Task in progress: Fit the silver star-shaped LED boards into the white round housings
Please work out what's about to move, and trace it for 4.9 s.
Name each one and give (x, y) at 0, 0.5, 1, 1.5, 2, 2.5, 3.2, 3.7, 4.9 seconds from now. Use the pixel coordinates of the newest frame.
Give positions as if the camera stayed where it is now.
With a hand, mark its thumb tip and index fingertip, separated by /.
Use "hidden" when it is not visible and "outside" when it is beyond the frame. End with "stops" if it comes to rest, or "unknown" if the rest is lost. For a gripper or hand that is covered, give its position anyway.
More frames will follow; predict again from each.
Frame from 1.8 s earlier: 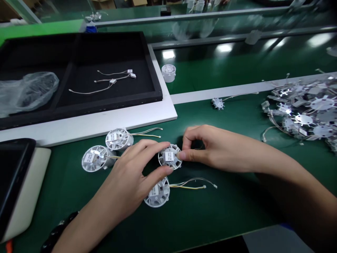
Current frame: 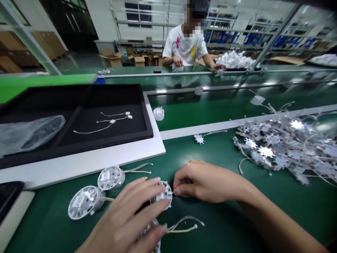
white round housing: (161, 195) (152, 191) (135, 179) (132, 177) stops
silver star-shaped LED board: (161, 194) (152, 190) (135, 177) (133, 177) stops
white round housing: (158, 113) (157, 113) (168, 127) (197, 159) (197, 158) (199, 162) (191, 175) (194, 178) (194, 178)
silver star-shaped LED board: (199, 139) (199, 139) (199, 139) (199, 139) (199, 139) (199, 139) (198, 137) (193, 161) (183, 160)
left hand: (158, 222)/(169, 200) outside/(172, 216) (149, 216)/(149, 202) (136, 207)/(151, 200) (189, 197)/(197, 178) (194, 189)/(204, 169) (192, 196)/(192, 189) (197, 164)/(198, 135) (202, 153)/(188, 149)
right hand: (177, 192)/(178, 199) (158, 130)/(154, 118) (175, 116)/(172, 108) (203, 148)/(193, 146) (213, 145)/(204, 144) (205, 142)/(200, 140) (208, 137)/(200, 135) (202, 151)/(196, 156) (190, 166)/(186, 173)

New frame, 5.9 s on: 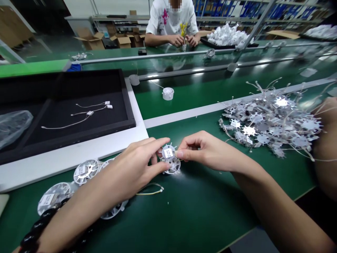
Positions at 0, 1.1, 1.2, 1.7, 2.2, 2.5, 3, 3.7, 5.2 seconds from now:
white round housing: (171, 164) (171, 164) (171, 164) (169, 164) (169, 166) (169, 165) (136, 172) stops
silver star-shaped LED board: (168, 153) (171, 162) (172, 163) (169, 163) (169, 165) (169, 165) (135, 171) stops
white round housing: (168, 93) (168, 93) (168, 93) (168, 93) (168, 93) (168, 93) (168, 93) (168, 93) (149, 89)
left hand: (170, 162)/(172, 144) (169, 169)/(175, 157) (168, 169)/(175, 158) (167, 172)/(171, 157) (170, 174)/(175, 159) (170, 174)/(175, 156) (165, 153)/(168, 143) (119, 129)/(128, 136) (185, 156)/(186, 155)
right hand: (171, 158)/(181, 162) (175, 165)/(190, 168) (175, 165)/(190, 168) (176, 164)/(189, 165) (179, 162)/(178, 167) (182, 161)/(178, 168) (178, 170)/(169, 147) (142, 162)/(138, 141) (134, 70)/(137, 71)

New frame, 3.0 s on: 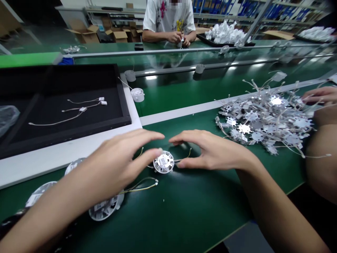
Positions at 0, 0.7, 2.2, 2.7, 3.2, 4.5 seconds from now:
white round housing: (137, 95) (137, 95) (146, 85) (174, 148) (181, 153) (177, 152)
white round housing: (130, 75) (130, 75) (134, 78) (151, 144) (159, 143) (157, 143)
white round housing: (200, 69) (200, 69) (200, 69) (200, 69) (152, 75) (182, 123)
left hand: (161, 151)/(164, 140) (111, 125)/(121, 133) (182, 154)/(182, 153) (173, 190)/(170, 179) (182, 192)/(184, 158) (172, 188)/(182, 158)
right hand: (174, 168)/(166, 145) (137, 160)/(133, 139) (130, 65)/(133, 66) (156, 123)/(154, 129) (151, 81)/(153, 79) (192, 105)/(190, 109)

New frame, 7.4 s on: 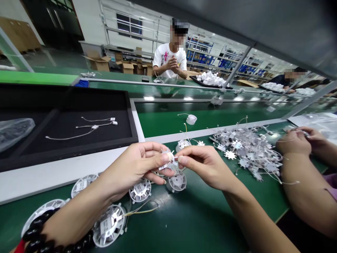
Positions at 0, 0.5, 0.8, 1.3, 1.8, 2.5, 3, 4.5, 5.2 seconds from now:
white round housing: (177, 182) (177, 182) (177, 182) (177, 182) (177, 182) (179, 180) (180, 185) (181, 193) (181, 195)
silver star-shaped LED board: (167, 160) (170, 161) (170, 157) (172, 167) (177, 168) (189, 152) (178, 156) (182, 192) (183, 195)
left hand: (179, 154)/(172, 154) (179, 154)/(173, 149) (179, 162)/(172, 149) (186, 174)/(171, 169) (184, 166)/(181, 162) (181, 187)/(181, 186) (171, 205)/(173, 205) (177, 198)/(181, 181) (179, 200)/(184, 186)
right hand: (175, 158)/(171, 163) (178, 158)/(175, 161) (181, 156)/(177, 161) (184, 160)/(180, 167) (181, 164)/(181, 172) (191, 153)/(193, 159) (182, 154)/(183, 159) (184, 193)/(198, 194) (185, 197)/(199, 199)

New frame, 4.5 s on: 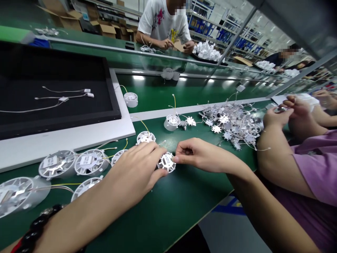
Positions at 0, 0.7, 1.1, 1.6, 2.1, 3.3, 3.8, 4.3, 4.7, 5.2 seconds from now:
white round housing: (146, 140) (146, 140) (146, 140) (146, 140) (146, 140) (147, 141) (154, 139) (155, 138) stops
silver star-shaped LED board: (183, 124) (183, 124) (183, 124) (183, 124) (183, 124) (183, 122) (192, 118) (166, 132) (161, 131) (164, 119)
left hand: (162, 167)/(166, 153) (164, 169)/(169, 157) (161, 169)/(169, 156) (161, 175)/(171, 163) (162, 174)/(169, 157) (149, 149)/(148, 141) (155, 147)/(154, 138) (172, 139)/(171, 131) (165, 129)/(162, 127) (158, 129)/(152, 119)
right hand: (168, 162)/(182, 163) (169, 166)/(182, 167) (170, 168)/(180, 166) (174, 160)/(172, 165) (176, 163)/(171, 167) (179, 118)/(180, 122) (188, 114)/(189, 121) (165, 117)/(170, 128) (179, 115)/(183, 94) (170, 120)/(170, 126)

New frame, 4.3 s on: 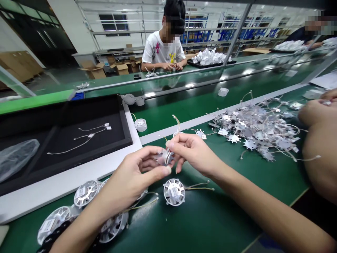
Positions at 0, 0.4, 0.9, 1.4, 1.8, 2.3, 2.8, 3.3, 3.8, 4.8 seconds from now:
silver star-shaped LED board: (166, 158) (162, 157) (165, 143) (168, 152) (172, 153) (165, 151) (162, 154) (163, 157) (162, 158) (163, 161)
left hand: (173, 165)/(173, 155) (164, 157)/(163, 153) (161, 154)/(157, 143) (157, 171)/(160, 165) (157, 173)/(160, 165) (165, 163)/(159, 138) (160, 159)/(163, 145) (161, 159)/(166, 148) (161, 161)/(163, 152) (164, 168)/(164, 155)
right hand: (160, 147)/(171, 153) (178, 139)/(177, 118) (172, 143)/(173, 149) (170, 147)/(172, 153) (170, 152)/(177, 155) (171, 147)/(174, 154) (167, 156)/(166, 158) (165, 162)/(168, 161) (162, 161)/(173, 162) (164, 165)/(176, 166)

